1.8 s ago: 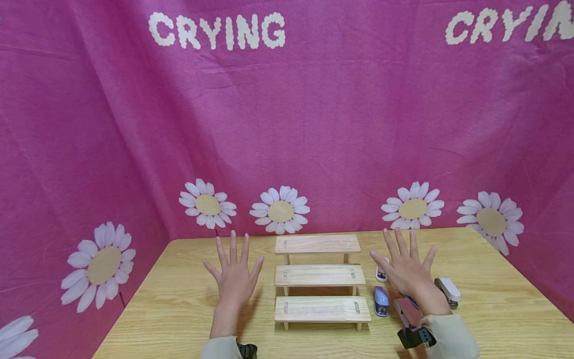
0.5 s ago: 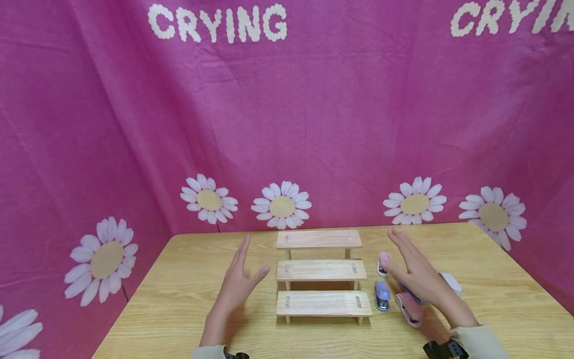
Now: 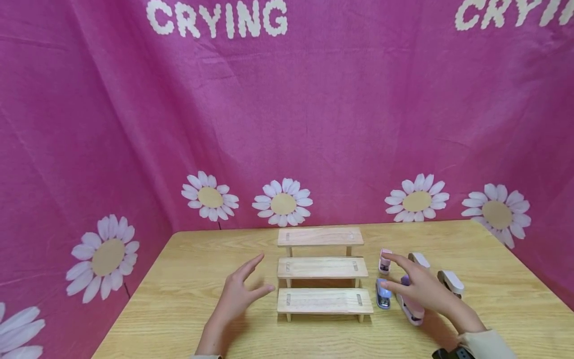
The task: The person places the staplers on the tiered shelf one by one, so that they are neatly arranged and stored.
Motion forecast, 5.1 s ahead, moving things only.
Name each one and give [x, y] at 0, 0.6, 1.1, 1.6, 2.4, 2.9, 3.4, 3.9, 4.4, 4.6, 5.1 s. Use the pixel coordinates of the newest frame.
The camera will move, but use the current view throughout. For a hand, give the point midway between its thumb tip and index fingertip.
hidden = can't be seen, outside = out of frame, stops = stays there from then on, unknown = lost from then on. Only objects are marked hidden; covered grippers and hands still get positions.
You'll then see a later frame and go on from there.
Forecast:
small blue stapler: [383, 294] [383, 294] [382, 293] [382, 288] [375, 255] [345, 238] [319, 230] [304, 231] stops
left hand: [274, 265] [284, 290] stops
right hand: [381, 262] [379, 276] [377, 280] [378, 276] [373, 246] [345, 232] [319, 225] [303, 225] stops

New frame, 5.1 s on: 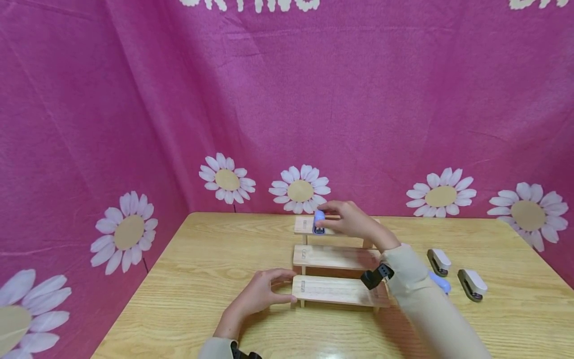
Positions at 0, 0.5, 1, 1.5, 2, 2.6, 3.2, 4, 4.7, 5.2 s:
small pink stapler: [432, 304] [432, 304] [432, 304] [432, 304] [432, 304] [432, 304] [428, 303] [407, 258] [361, 224] [344, 221]
right hand: [319, 214] [342, 213] [376, 231] [405, 262] [423, 282] [425, 290] [424, 293] [405, 253] [362, 222] [345, 218]

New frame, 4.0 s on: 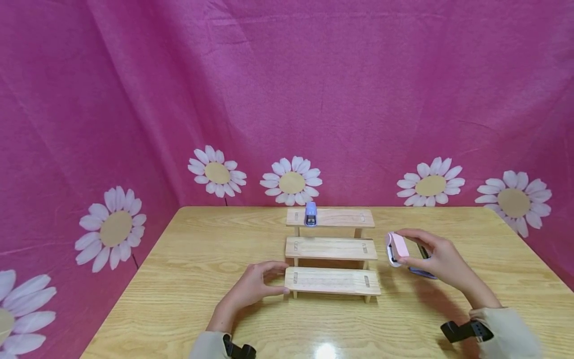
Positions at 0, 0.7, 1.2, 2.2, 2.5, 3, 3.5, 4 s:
small pink stapler: [397, 248] [352, 216] [335, 213] stops
right hand: [395, 243] [353, 213] [336, 210] [332, 208] [343, 206] [380, 212] [392, 225] [391, 235]

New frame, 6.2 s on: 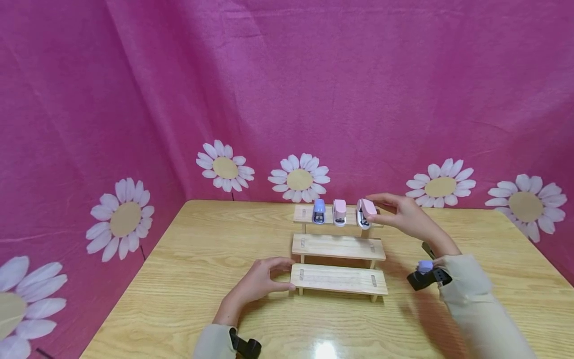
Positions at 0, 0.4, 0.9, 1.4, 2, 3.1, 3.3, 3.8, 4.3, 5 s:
white and gray stapler: [470, 272] [470, 272] [470, 272] [470, 272] [470, 272] [470, 272] [470, 272] [469, 272] [470, 271] [445, 247]
right hand: [367, 207] [364, 208] [362, 207] [371, 205] [406, 218] [462, 253] [462, 256] [463, 261] [465, 261] [441, 241]

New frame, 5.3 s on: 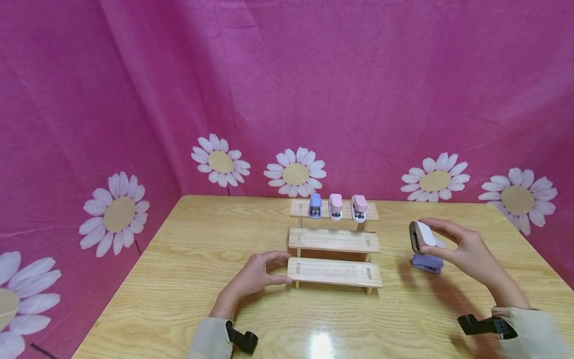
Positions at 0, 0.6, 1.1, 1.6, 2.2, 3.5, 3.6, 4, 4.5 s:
white and gray stapler: [422, 237] [383, 239] [353, 240] [328, 241] [317, 238] stops
right hand: [419, 232] [380, 234] [352, 236] [327, 236] [316, 231] [324, 232] [327, 235] [351, 241] [401, 239]

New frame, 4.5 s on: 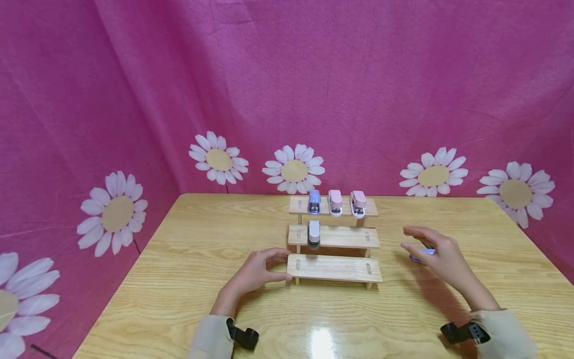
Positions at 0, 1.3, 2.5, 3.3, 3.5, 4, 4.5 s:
small blue stapler: [424, 256] [424, 261] [423, 255] [388, 239] [377, 239] [354, 237] [340, 235]
right hand: [400, 235] [422, 253] [420, 248] [387, 234] [376, 232] [355, 231] [341, 230]

